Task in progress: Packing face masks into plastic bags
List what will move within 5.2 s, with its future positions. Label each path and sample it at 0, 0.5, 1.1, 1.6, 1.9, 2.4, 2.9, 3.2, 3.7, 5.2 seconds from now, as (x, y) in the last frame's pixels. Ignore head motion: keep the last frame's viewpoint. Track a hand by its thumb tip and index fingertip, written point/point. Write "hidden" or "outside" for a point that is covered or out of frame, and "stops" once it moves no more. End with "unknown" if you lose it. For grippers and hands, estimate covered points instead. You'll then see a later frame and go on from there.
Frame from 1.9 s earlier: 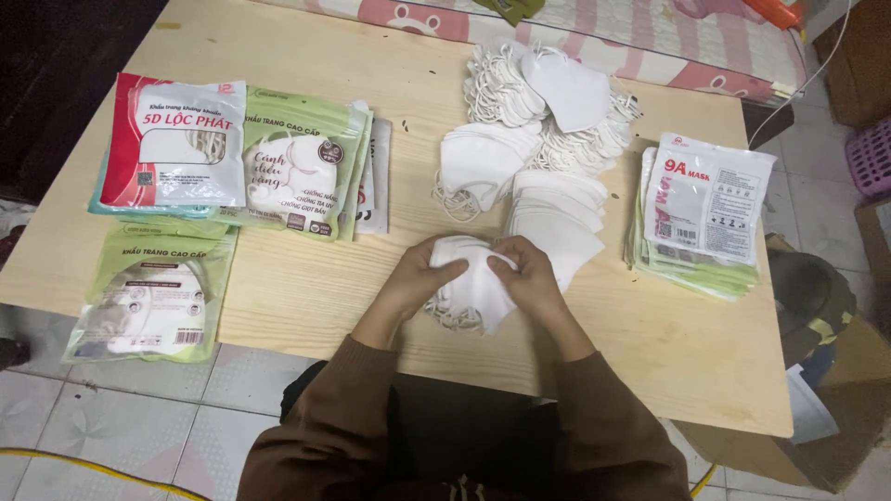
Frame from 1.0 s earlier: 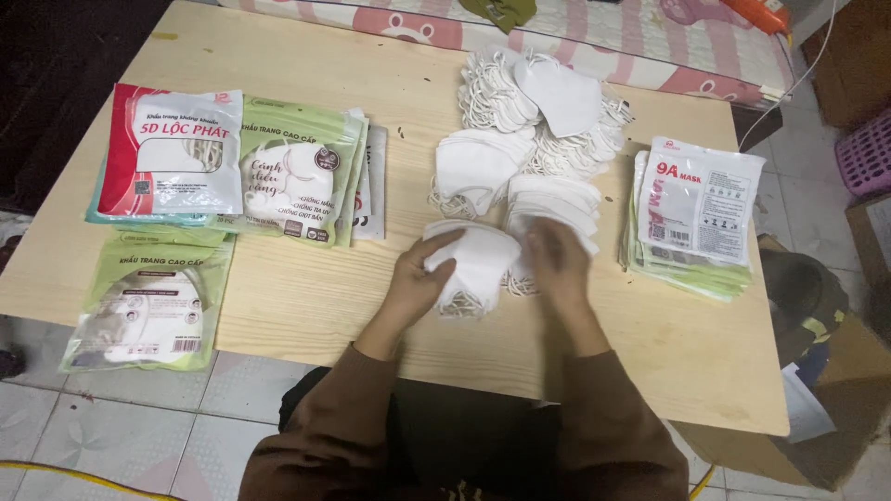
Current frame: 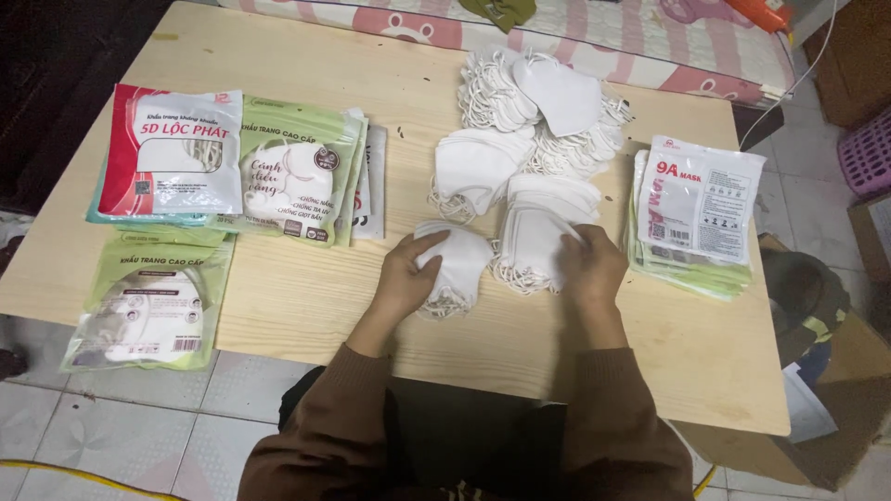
stack of white face masks: (452, 267) (449, 267) (462, 282) (453, 288) (458, 274) (460, 275) (459, 268) (465, 276) (462, 256) (439, 296)
left hand: (439, 256)/(447, 232) (438, 249)/(447, 235) (455, 254)/(454, 241) (439, 242)/(441, 223) (421, 223)/(443, 240) (416, 230)/(428, 216) (415, 230)/(439, 214) (416, 210)/(457, 234) (443, 249)/(441, 232) (412, 236)/(447, 268)
right hand: (564, 239)/(573, 231) (578, 233)/(579, 230) (488, 256)/(497, 238) (479, 282)/(471, 266) (448, 296)/(461, 266) (458, 293)/(473, 272) (457, 293)/(465, 280) (473, 281)/(485, 255) (528, 262)/(516, 232) (473, 290)/(463, 278)

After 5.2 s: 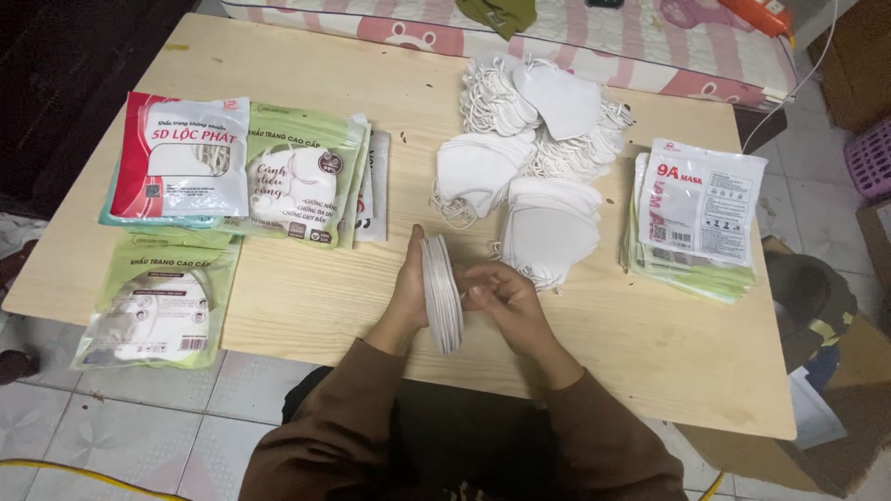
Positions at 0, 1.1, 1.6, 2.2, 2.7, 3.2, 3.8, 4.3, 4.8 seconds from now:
left hand: (415, 235)/(449, 266) (430, 235)/(457, 248) stops
right hand: (474, 286)/(464, 275) (467, 290)/(459, 272) (457, 295)/(455, 266) (463, 292)/(452, 273) (475, 284)/(464, 258) (460, 298)/(457, 273) (459, 294)/(458, 269) stops

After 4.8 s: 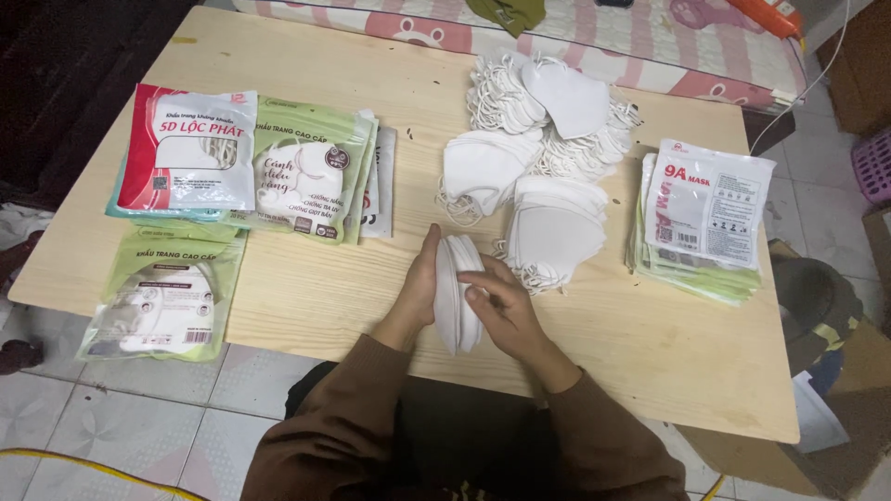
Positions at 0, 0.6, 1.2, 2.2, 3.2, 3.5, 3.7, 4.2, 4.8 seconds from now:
stack of white face masks: (458, 292) (459, 291) (459, 289) (400, 279) (388, 277) (385, 280) (383, 283) (332, 331) (496, 360)
white 9A mask plastic bag: (710, 203) (710, 203) (710, 203) (710, 203) (706, 226) (689, 230) (695, 235) (468, 311) (437, 317)
left hand: (439, 230)/(468, 247) (440, 229)/(468, 246) (439, 223)/(448, 238) (390, 237)/(421, 248) (289, 304)/(328, 306) (268, 315)/(309, 315) (311, 274)/(350, 277) (315, 267)/(356, 269) (501, 332)/(474, 295)
right hand: (471, 291)/(459, 274) (474, 288)/(458, 269) (468, 288)/(478, 248) (655, 258)/(679, 230) (628, 274)/(651, 256) (656, 265)/(658, 267) (668, 270)/(668, 255) (445, 262)/(444, 242) (494, 356)/(493, 327)

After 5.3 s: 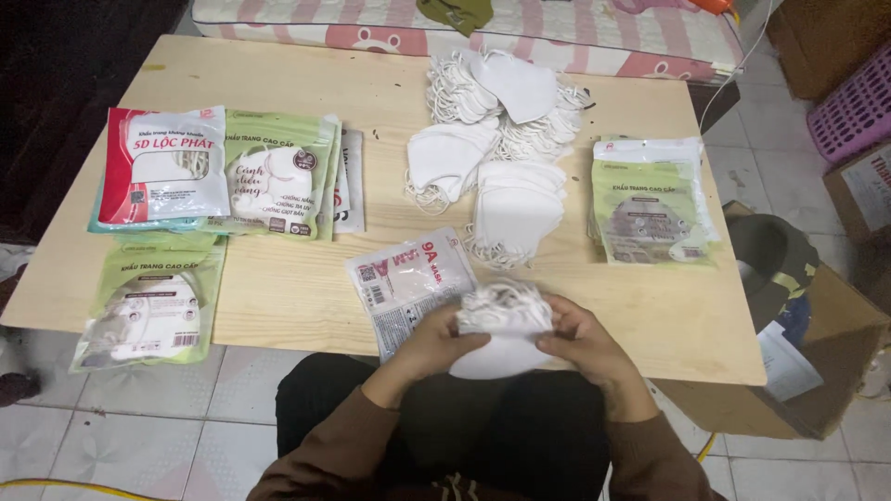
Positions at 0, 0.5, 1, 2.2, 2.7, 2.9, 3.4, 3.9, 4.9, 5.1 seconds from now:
stack of white face masks: (503, 331) (580, 301) (565, 303) (468, 290) (462, 299) (462, 297) (439, 286) hidden hidden hidden
white 9A mask plastic bag: (412, 289) (415, 291) (386, 283) (392, 289) (385, 289) (391, 291) (433, 290) (462, 299) (425, 283) (433, 289)
left hand: (491, 336)/(491, 312) (470, 340)/(463, 293) (408, 311)/(411, 304) (422, 287)/(422, 275) (426, 286)/(422, 273) (431, 292)/(427, 274) (473, 310)/(474, 283) (470, 326)/(453, 287) (401, 287)/(396, 282) (414, 298)/(404, 286)
right hand: (531, 342)/(528, 302) (592, 310)/(605, 290) (577, 312)/(589, 289) (483, 296)/(481, 278) (475, 305)/(471, 285) (465, 302)/(466, 283) (462, 306)/(462, 291) (485, 294)/(485, 283) (488, 292)/(486, 264) (486, 288)/(491, 265)

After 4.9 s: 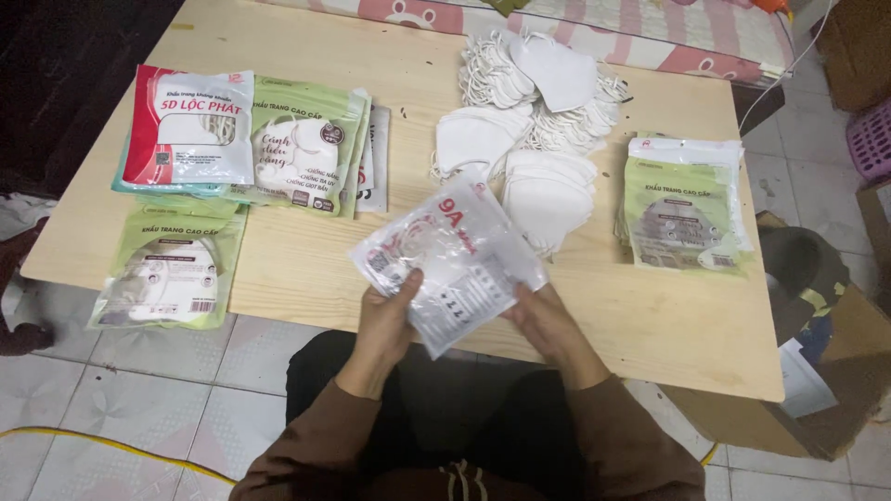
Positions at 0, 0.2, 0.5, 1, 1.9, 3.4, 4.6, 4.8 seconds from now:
white 9A mask plastic bag: (450, 266) (458, 272) (452, 277) (402, 315) (173, 274) (145, 258) stops
left hand: (425, 268)/(419, 263) (437, 280)/(427, 267) (413, 283)/(404, 270) (207, 331)/(158, 332) (127, 293)/(97, 312) (398, 210)/(387, 187) (449, 222)/(461, 219) (452, 222)/(457, 219)
right hand: (512, 280)/(510, 252) (509, 276)/(514, 253) (505, 279)/(504, 257) (424, 321)/(420, 296) (336, 311)/(338, 299) (532, 211)/(561, 176) (489, 226)/(490, 213) (489, 225)/(492, 218)

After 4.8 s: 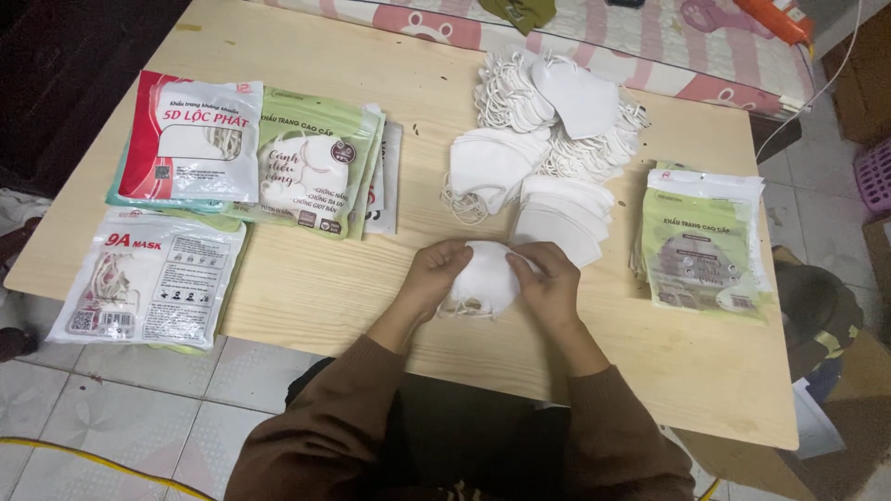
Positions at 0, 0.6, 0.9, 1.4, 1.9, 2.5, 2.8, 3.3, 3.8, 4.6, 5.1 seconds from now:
stack of white face masks: (480, 278) (462, 269) (485, 279) (482, 284) (482, 284) (481, 275) (474, 271) (456, 255) (484, 280) stops
left hand: (470, 249)/(476, 246) (458, 241)/(467, 236) (459, 244)/(473, 237) (468, 249)/(480, 243) (476, 254)/(482, 242) (456, 244)/(467, 241) (449, 242)/(458, 232) (429, 228)/(439, 216) (456, 238)/(473, 238) (457, 236)/(472, 236) (471, 248)/(479, 242)
right hand: (510, 256)/(513, 248) (554, 239)/(557, 232) (519, 258)/(522, 249) (507, 260)/(509, 256) (505, 260)/(506, 256) (554, 247)/(575, 221) (562, 242)/(569, 232) (553, 260)/(563, 238) (514, 262)/(515, 250) stops

